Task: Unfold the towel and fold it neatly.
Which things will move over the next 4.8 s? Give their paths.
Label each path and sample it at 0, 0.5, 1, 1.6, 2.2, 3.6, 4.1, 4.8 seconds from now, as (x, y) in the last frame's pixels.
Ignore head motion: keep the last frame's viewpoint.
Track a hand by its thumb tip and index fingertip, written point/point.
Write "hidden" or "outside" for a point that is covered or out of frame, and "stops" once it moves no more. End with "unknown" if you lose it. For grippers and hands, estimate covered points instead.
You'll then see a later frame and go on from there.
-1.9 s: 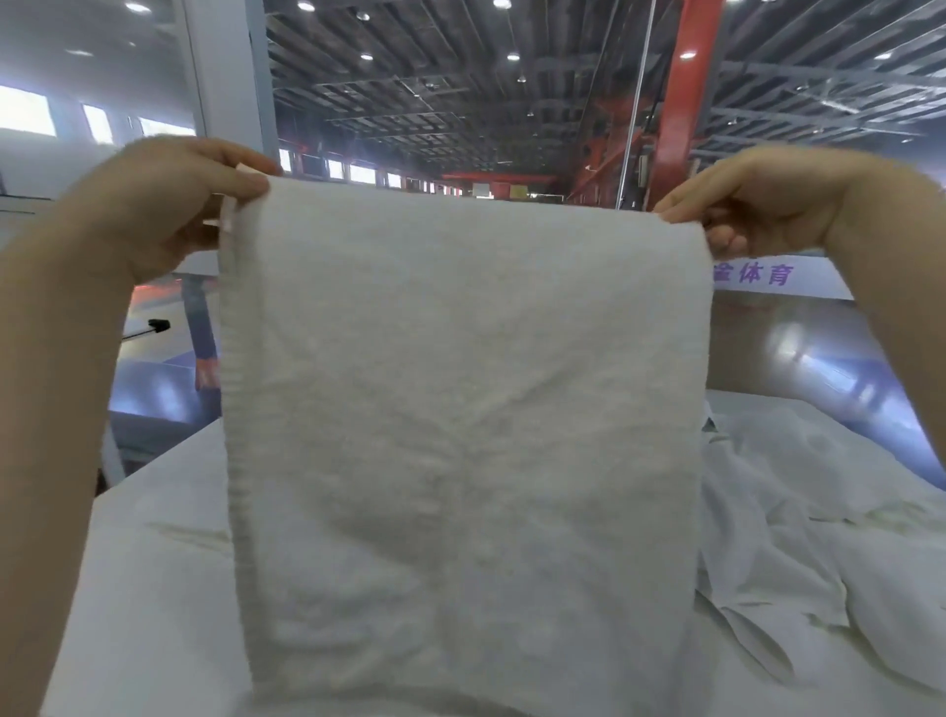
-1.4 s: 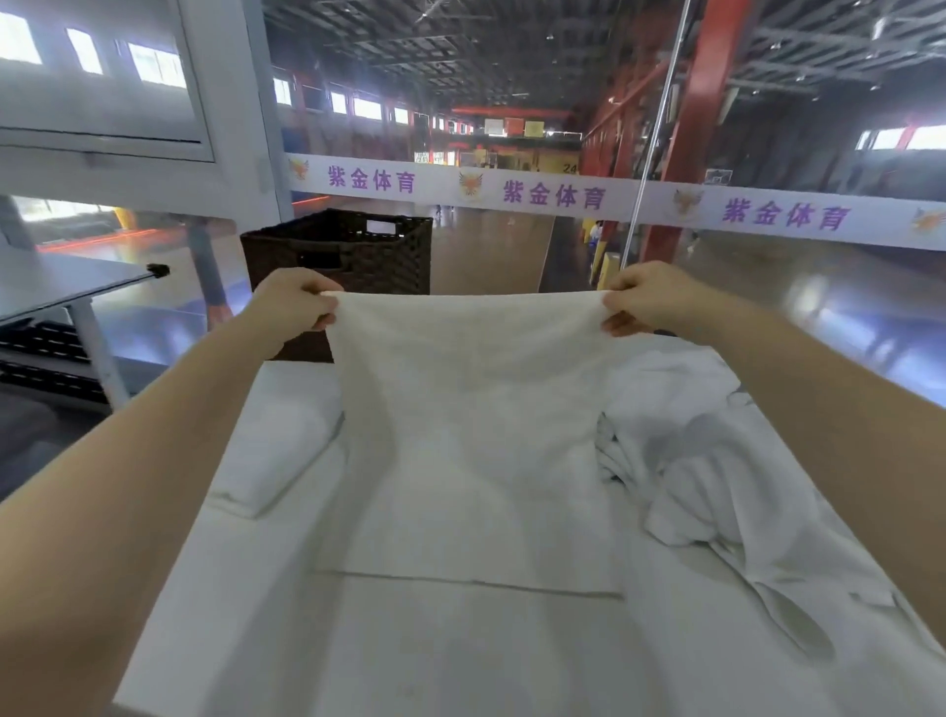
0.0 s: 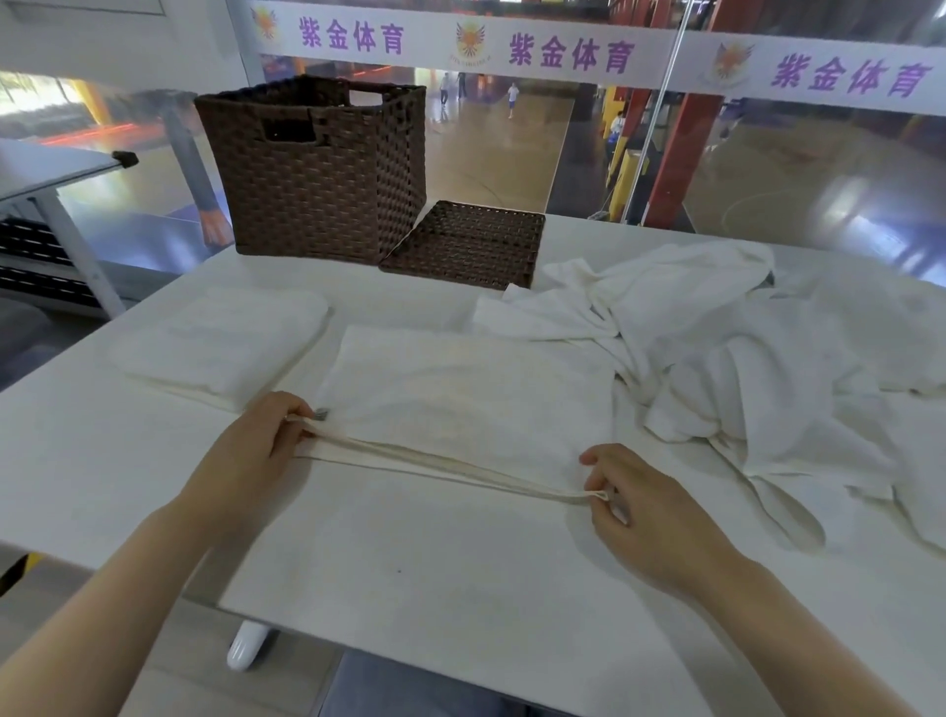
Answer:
white towel with label: (466, 407) (466, 413) (467, 406) (470, 405) (474, 408) (417, 422) (416, 418) (429, 415)
left hand: (293, 423)/(309, 422) (309, 430)/(307, 437) (523, 495)/(529, 439) (523, 498)/(532, 439) (633, 512)/(616, 469) (345, 446)/(343, 437) (366, 381)/(344, 358) (416, 359)/(409, 337)
right hand: (593, 496)/(595, 496) (602, 446)/(604, 460) (578, 339)/(575, 348) (605, 335)/(607, 330) (604, 332)/(609, 345) (366, 334)/(374, 349) (461, 321)/(451, 308) (468, 330)/(472, 331)

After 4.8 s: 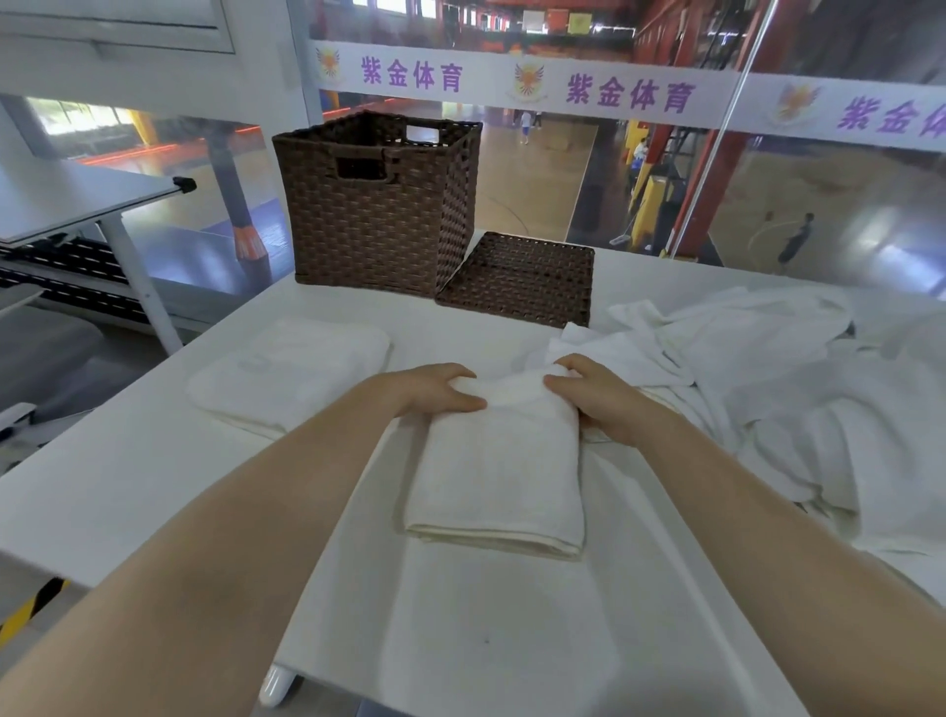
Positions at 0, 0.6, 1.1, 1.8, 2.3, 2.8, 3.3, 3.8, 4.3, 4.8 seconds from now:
white towel with label: (498, 461) (496, 458) (391, 217) (290, 345) (268, 356) (295, 350) (296, 354) stops
folded white towel: hidden (597, 413) (597, 413) (597, 413) (597, 413) (597, 413) (597, 413) (597, 413) (597, 413) (661, 415)
folded white towel: (288, 373) (288, 373) (288, 373) (288, 373) (238, 437) (259, 427) (268, 433) (285, 437) stops
left hand: (486, 403)/(474, 377) (478, 371)/(469, 368) (325, 178)/(338, 146) (188, 360)/(213, 329) (207, 443)/(171, 362) (256, 412)/(206, 348) (242, 414)/(257, 384) (269, 391)/(280, 352) (515, 441)/(528, 404) (598, 459)/(613, 406)
right hand: (542, 376)/(544, 376) (541, 367)/(526, 366) (432, 200)/(439, 158) (296, 412)/(274, 375) (288, 401)/(270, 366) (305, 419)/(290, 387) (325, 433)/(308, 402) (397, 424)/(378, 371) (623, 454)/(619, 412) (661, 474)/(659, 420)

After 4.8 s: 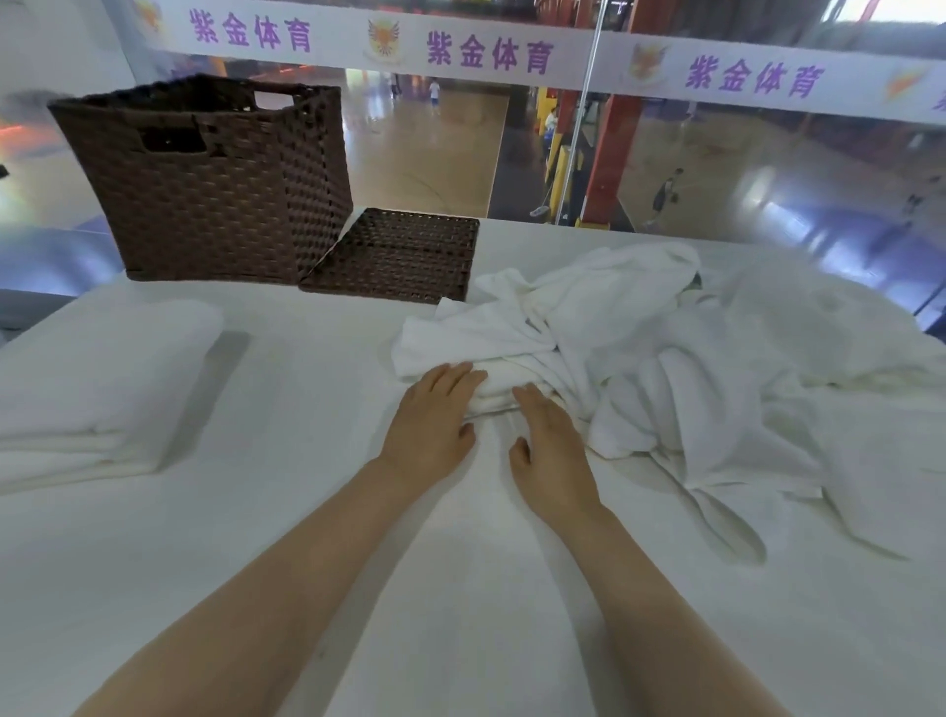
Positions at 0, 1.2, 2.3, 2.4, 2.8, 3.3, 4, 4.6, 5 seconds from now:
folded white towel: (510, 384) (397, 518) (371, 481) (375, 475) (290, 439) (120, 191) (61, 357) (71, 357) (71, 357)
left hand: (465, 436)/(477, 380) (277, 508)/(327, 479) (341, 456)/(327, 391) (335, 489)/(336, 426) (250, 401)/(252, 381) (29, 169)/(60, 135) outside/(9, 367) (90, 435)/(108, 343) (336, 444)/(335, 388)
right hand: (524, 442)/(520, 388) (497, 443)/(481, 446) (365, 402)/(355, 375) (377, 399)/(367, 372) (311, 359)/(295, 344) (168, 146)/(156, 117) (113, 414)/(72, 379) (300, 403)/(280, 348) (505, 431)/(505, 384)

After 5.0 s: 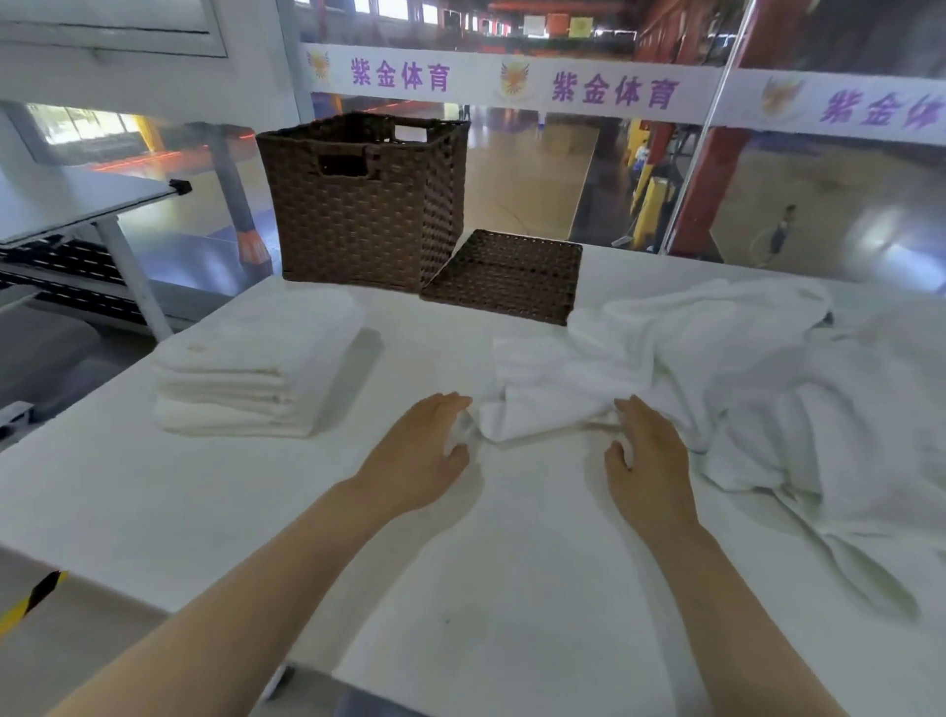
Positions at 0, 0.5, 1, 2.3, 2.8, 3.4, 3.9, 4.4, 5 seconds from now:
large white towel: (576, 377) (590, 383) (582, 387) (533, 388) (517, 388) (504, 404) (522, 401) (512, 394) (538, 419)
left hand: (466, 437)/(468, 387) (496, 408)/(491, 433) (465, 408)/(456, 386) (519, 456)/(508, 456) (521, 449)/(493, 401) (533, 464)/(519, 414) (505, 468)/(516, 421) (493, 458)/(508, 408) (485, 447)/(496, 400)
right hand: (616, 449)/(619, 403) (613, 452)/(622, 415) (598, 448)/(587, 442) (614, 426)/(627, 417) (600, 430)/(589, 403) (559, 411)/(550, 434) (683, 414)/(662, 388) (608, 466)/(586, 452) (708, 420)/(708, 385)

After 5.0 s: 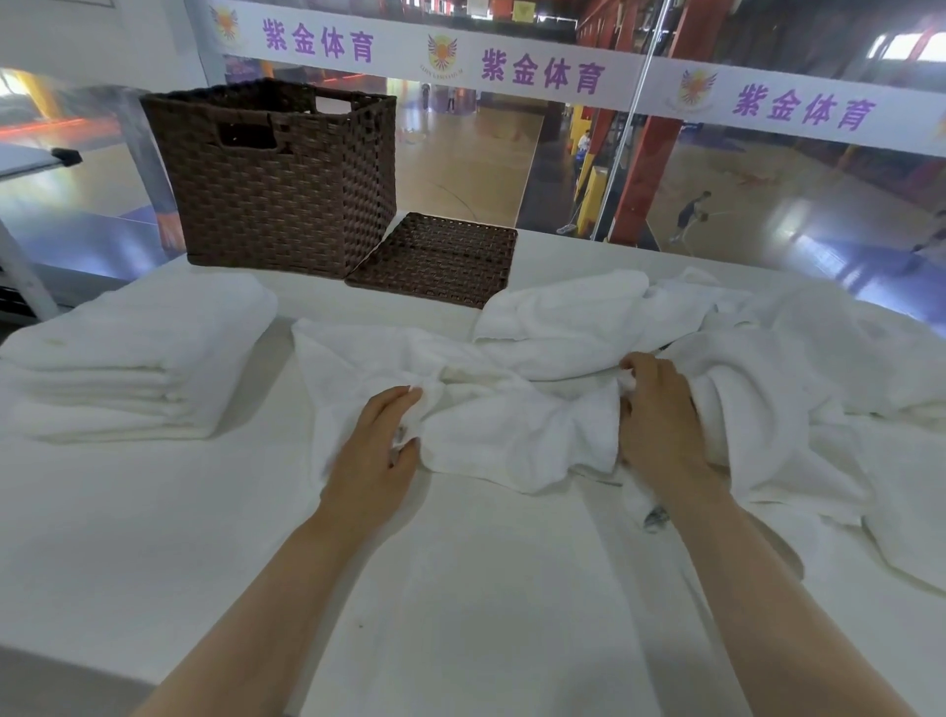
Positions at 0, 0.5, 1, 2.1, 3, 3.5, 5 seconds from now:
large white towel: (458, 407) (454, 407) (466, 424) (482, 448) (476, 400) (394, 330) (461, 231)
left hand: (405, 438)/(415, 389) (414, 444)/(425, 391) (444, 414)/(459, 400) (464, 405)/(510, 387) (417, 299)/(437, 285) (248, 148)/(248, 144) outside
right hand: (624, 401)/(624, 366) (549, 445)/(533, 444) (485, 416)/(495, 411) (478, 409)/(518, 352) (456, 461)/(438, 455) (581, 323)/(563, 325) outside

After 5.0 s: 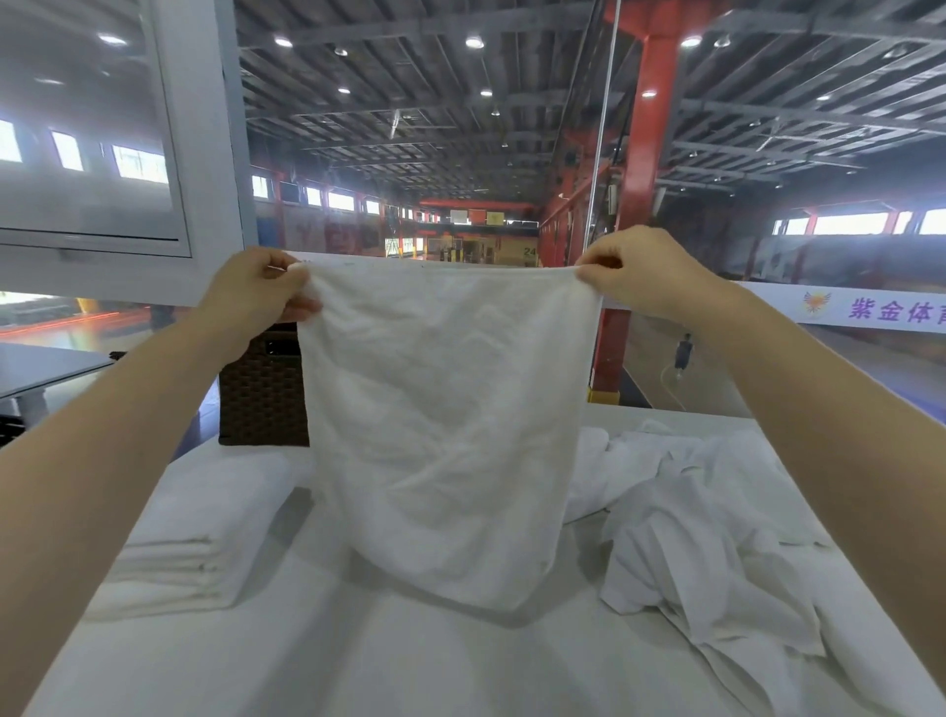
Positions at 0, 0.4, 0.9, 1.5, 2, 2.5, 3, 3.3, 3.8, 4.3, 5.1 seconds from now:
large white towel: (446, 421) (442, 371) (444, 408) (430, 357) (426, 402) (431, 360) (403, 643) (398, 662) (429, 684) (458, 662) (460, 624)
left hand: (305, 268)/(306, 273) (304, 252)/(298, 254) (297, 244)/(299, 247) (303, 268)/(298, 265) (295, 270)/(290, 269) (300, 278)/(288, 276) outside outside (428, 544)/(436, 544) (497, 532)/(495, 506) (444, 480)/(450, 488)
right hand: (580, 265)/(574, 273) (576, 244)/(571, 254) (579, 228)/(568, 240) (546, 277)/(539, 285) (553, 258)/(544, 266) (556, 270)/(550, 274) outside outside (538, 518)/(531, 508) (510, 530)/(511, 505) (527, 470)/(520, 475)

